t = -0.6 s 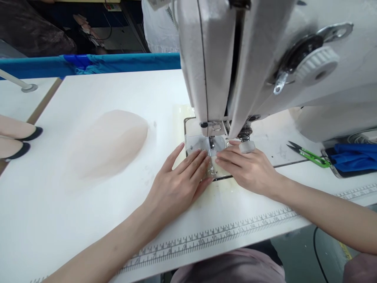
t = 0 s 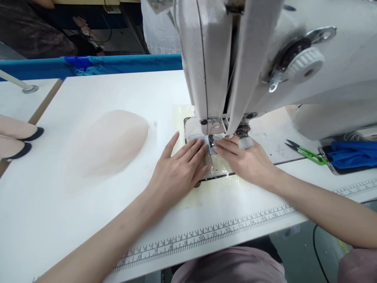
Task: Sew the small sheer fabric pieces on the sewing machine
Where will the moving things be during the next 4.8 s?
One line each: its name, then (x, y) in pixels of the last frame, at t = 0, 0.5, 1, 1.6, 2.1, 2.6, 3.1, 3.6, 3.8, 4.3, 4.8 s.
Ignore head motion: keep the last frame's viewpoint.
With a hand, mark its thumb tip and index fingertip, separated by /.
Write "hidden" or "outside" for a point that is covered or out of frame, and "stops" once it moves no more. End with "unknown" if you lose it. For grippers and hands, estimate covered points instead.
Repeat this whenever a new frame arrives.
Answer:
sheer pale pink fabric piece: (211, 148) (213, 146) (215, 147) (208, 172) (210, 172) (206, 174) (205, 183) (203, 184) (204, 184) (204, 184) (207, 188)
left hand: (210, 166)/(212, 147) (208, 162)/(209, 142) (214, 193)/(227, 181) (206, 165)/(198, 168) (202, 178)/(205, 168) (214, 177)/(204, 174) (206, 175)/(206, 174) (203, 177)/(207, 176) (203, 177)/(207, 176) (202, 176)/(206, 175) (210, 178)/(206, 178)
right hand: (229, 152)/(216, 150) (231, 151)/(221, 150) (239, 148)/(224, 147) (214, 183)/(212, 179) (219, 181)/(214, 170) (221, 171)/(217, 164) (220, 176)/(213, 172) (218, 176)/(213, 168) (218, 176)/(216, 173) (218, 177)/(215, 174) (224, 174)/(220, 178)

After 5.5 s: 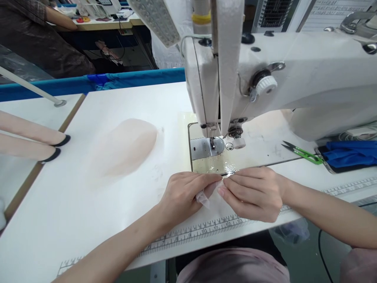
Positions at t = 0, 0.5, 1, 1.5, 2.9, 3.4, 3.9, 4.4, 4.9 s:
sheer pale pink fabric piece: (213, 197) (213, 175) (215, 174) (212, 175) (211, 171) (212, 167) (211, 155) (216, 167) (216, 161)
left hand: (215, 183)/(221, 181) (213, 176)/(210, 171) (215, 179)/(225, 166) (212, 171)/(222, 158) (212, 166)/(219, 153) (198, 175)/(207, 177) (219, 157)/(210, 166) (211, 174)/(218, 166) (209, 173)/(221, 164)
right hand: (223, 193)/(225, 194) (221, 165)/(219, 169) (221, 154)/(222, 158) (229, 156)/(221, 156) (228, 153)/(224, 153) (225, 159)/(221, 164) (223, 148)/(219, 150) (225, 162)/(223, 167) (225, 162)/(223, 168)

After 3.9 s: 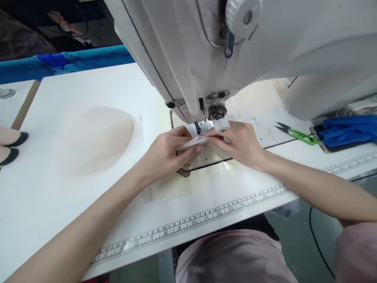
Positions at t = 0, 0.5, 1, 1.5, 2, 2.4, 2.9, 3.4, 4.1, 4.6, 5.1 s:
sheer pale pink fabric piece: (196, 144) (202, 156) (202, 151) (200, 145) (199, 143) (199, 142) (198, 142) (196, 141) (193, 146) (200, 141) (203, 142)
left hand: (203, 146)/(196, 156) (197, 165)/(205, 156) (195, 164)/(207, 154) (193, 152)/(204, 141) (193, 158)/(204, 148) (192, 154)/(204, 146) (191, 151)/(201, 141) (201, 163)/(191, 138) (178, 149)/(192, 137) (191, 151)/(202, 144) (193, 156)/(205, 141)
right hand: (209, 135)/(205, 137) (212, 150)/(211, 156) (212, 151)/(211, 157) (213, 140)/(207, 146) (207, 152)/(204, 145) (207, 149)/(204, 144) (206, 147)/(205, 143) (215, 140)/(207, 142) (204, 154)/(201, 155) (210, 143)/(210, 141) (207, 142)/(209, 136)

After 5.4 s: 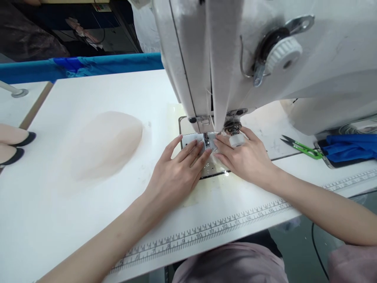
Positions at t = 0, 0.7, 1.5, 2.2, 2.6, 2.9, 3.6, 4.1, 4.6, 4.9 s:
sheer pale pink fabric piece: (212, 151) (209, 151) (208, 151) (207, 151) (207, 148) (207, 147) (209, 145) (212, 171) (211, 201) (188, 210)
left hand: (202, 165)/(214, 151) (200, 167)/(212, 153) (200, 167)/(211, 152) (200, 165)/(206, 153) (200, 160)/(206, 149) (198, 156)/(206, 143) (198, 156)/(203, 142) (201, 173)/(198, 178) unknown
right hand: (218, 151)/(216, 146) (225, 157)/(211, 157) (230, 155)/(212, 156) (232, 155)/(214, 157) (228, 152)/(213, 154) (224, 150)/(210, 147) (227, 148)/(217, 147) (223, 185)/(211, 167) (204, 178)/(194, 182) (160, 205)/(151, 209)

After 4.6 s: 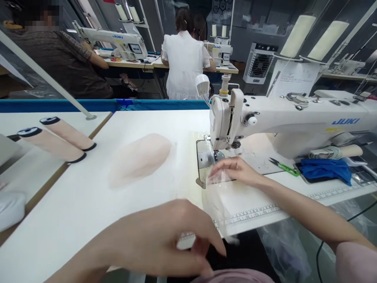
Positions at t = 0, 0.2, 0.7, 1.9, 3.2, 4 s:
sheer pale pink fabric piece: (219, 197) (205, 195) (135, 195) (150, 155) stops
sheer pale pink fabric piece: hidden hidden hidden (253, 148) (232, 195) (241, 205)
left hand: (210, 246)/(225, 240) (188, 180)/(194, 160) (125, 165)/(131, 172) unknown
right hand: (218, 172)/(211, 176) (202, 173)/(194, 179) (171, 172)/(157, 164) (259, 155)/(248, 152) (230, 191)/(249, 195) (231, 192)/(250, 199)

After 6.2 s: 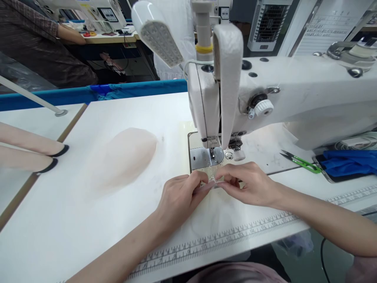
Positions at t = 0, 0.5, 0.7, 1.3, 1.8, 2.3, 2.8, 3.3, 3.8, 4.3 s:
sheer pale pink fabric piece: (216, 200) (216, 204) (217, 208) (215, 187) (220, 185) (220, 180) (220, 178) (220, 175) (218, 176) (217, 167)
left hand: (213, 183)/(204, 186) (214, 186)/(211, 185) (215, 188)/(218, 185) (214, 180)/(211, 169) (214, 184)/(222, 175) (215, 181)/(220, 165) (216, 180)/(218, 163) (215, 175)/(215, 161) (209, 196)/(208, 196) (215, 172)/(212, 176)
right hand: (223, 184)/(215, 182) (222, 187)/(221, 189) (223, 198)/(224, 198) (219, 169)/(216, 172) (223, 166)/(220, 164) (223, 165)/(223, 162) (223, 164)/(222, 159) (225, 160)/(222, 155) (236, 188)/(238, 195) (229, 165)/(224, 167)

